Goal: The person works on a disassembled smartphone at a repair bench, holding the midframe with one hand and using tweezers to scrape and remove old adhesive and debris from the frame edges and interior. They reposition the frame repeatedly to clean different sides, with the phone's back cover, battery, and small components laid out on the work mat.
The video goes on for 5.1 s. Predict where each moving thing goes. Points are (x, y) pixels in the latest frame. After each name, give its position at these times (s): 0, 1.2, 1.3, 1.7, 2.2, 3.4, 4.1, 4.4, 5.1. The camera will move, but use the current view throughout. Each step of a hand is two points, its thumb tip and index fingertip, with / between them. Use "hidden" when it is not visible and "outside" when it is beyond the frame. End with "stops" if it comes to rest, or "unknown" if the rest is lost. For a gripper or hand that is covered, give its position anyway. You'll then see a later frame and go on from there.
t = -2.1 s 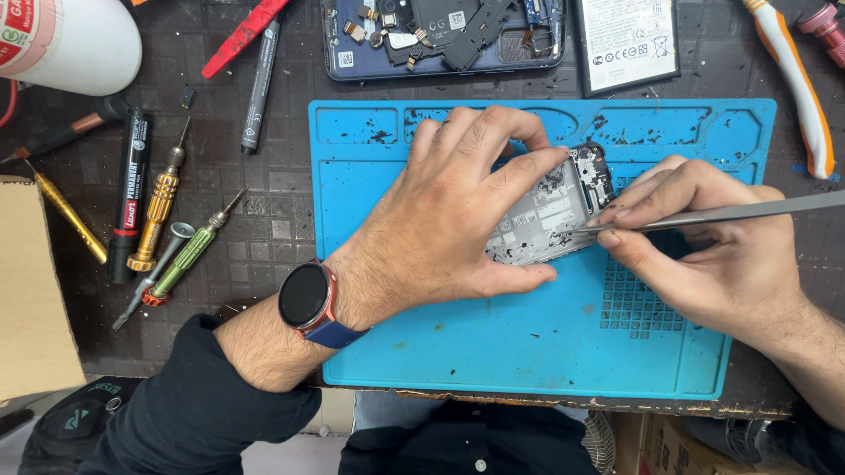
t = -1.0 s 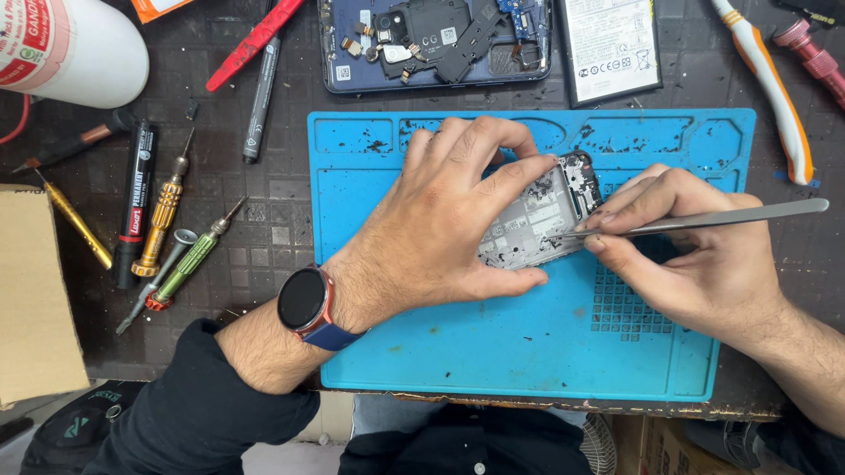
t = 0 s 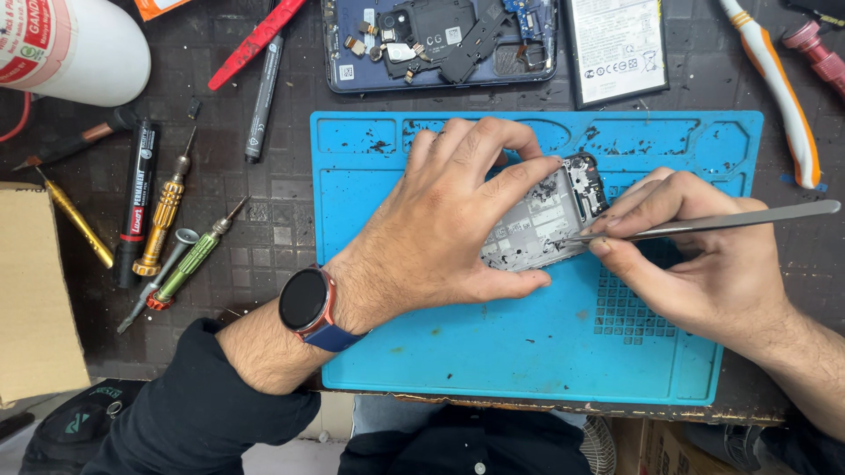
long metal tweezers: (702, 223) (699, 222) (699, 221) (701, 224) (702, 220) (705, 232) (704, 235) (704, 244) (702, 224)

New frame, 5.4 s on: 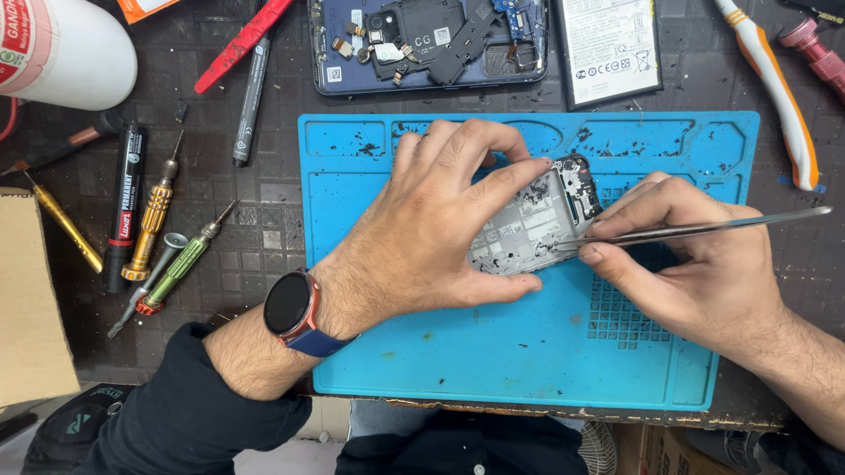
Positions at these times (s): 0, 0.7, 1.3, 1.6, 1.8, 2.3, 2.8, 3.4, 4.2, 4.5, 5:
gray smartphone midframe: (507, 227) (507, 229) (507, 229) (507, 228) (506, 228) (507, 225) (508, 230) (505, 241) (508, 240) (512, 240) (525, 240)
long metal tweezers: (692, 230) (693, 220) (688, 219) (690, 226) (686, 236) (690, 227) (678, 220) (677, 212) (706, 178) (731, 142) (761, 133)
left hand: (523, 287)/(540, 166) (523, 287)/(537, 167) (522, 286)/(535, 169) (522, 284)/(535, 167) (522, 285)/(537, 166) (522, 287)/(539, 165) (523, 286)/(537, 166) (543, 300)/(539, 172) (518, 243)/(532, 245) (537, 249)/(516, 269) (528, 249)/(518, 253)
right hand: (593, 254)/(612, 235) (598, 255)/(607, 242) (609, 250)/(622, 244) (608, 248)/(626, 255) (606, 249)/(623, 259) (639, 234)/(625, 245) (655, 232)/(668, 216) (661, 232)/(662, 204) (702, 181)/(713, 172) (732, 150)/(745, 157) (744, 133)/(763, 139)

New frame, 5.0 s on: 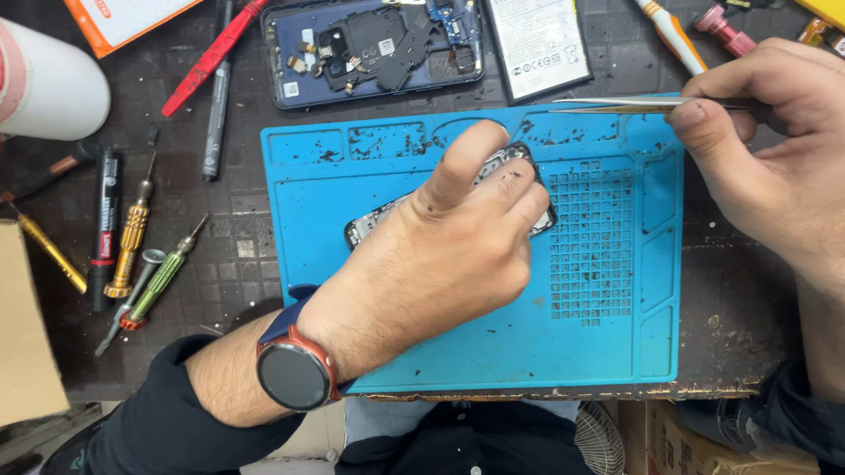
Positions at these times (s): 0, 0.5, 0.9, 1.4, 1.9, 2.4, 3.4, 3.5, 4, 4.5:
gray smartphone midframe: (457, 214) (457, 212) (457, 211) (459, 220) (459, 220) (459, 220) (472, 248) (479, 267) stops
long metal tweezers: (687, 106) (682, 105) (676, 103) (672, 105) (668, 106) (670, 125) (734, 178) (701, 257) (624, 287) (610, 296)
left hand: (478, 229)/(470, 234) (480, 215)/(479, 227) (483, 215)/(480, 224) (503, 211)/(493, 211) (428, 165)/(390, 169) (452, 220)/(429, 255) (490, 301)/(496, 187) (492, 317)/(503, 206) stops
right hand: (670, 107)/(691, 111) (671, 107)/(689, 114) (670, 104)/(689, 116) (666, 105)/(687, 116) (669, 102)/(689, 103) (681, 132)/(712, 116) (620, 206)/(658, 185) (605, 251)/(646, 246) (569, 250)/(598, 264) (556, 245)/(587, 267)

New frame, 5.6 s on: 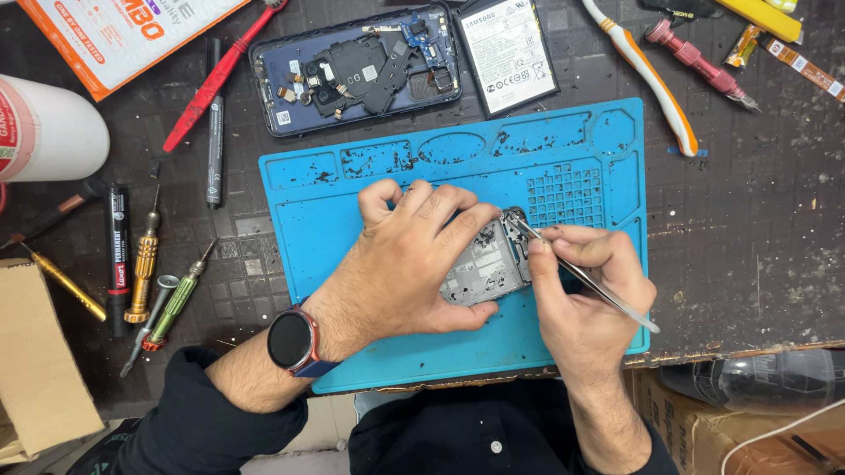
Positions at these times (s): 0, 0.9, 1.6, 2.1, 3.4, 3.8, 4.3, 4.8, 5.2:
long metal tweezers: (588, 277) (596, 276) (592, 278) (584, 275) (597, 265) (599, 263) (602, 265) (626, 248) (633, 233)
right hand: (538, 243)/(564, 257) (545, 241)/(574, 251) (542, 239)/(570, 256) (542, 237)/(569, 260) (546, 233)/(573, 236) (546, 234)/(569, 238) (550, 236)/(574, 232) (566, 227)/(596, 222) (576, 229)/(594, 216)

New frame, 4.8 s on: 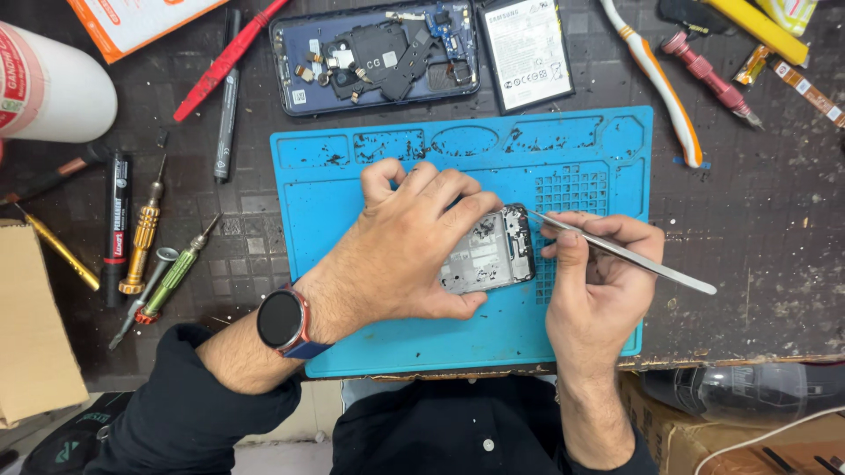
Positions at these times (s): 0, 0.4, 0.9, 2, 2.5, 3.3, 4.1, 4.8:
long metal tweezers: (623, 252) (631, 238) (623, 218) stops
right hand: (567, 229)/(596, 225) (576, 231)/(594, 220) (563, 211)/(576, 210) (556, 203)/(570, 207) stops

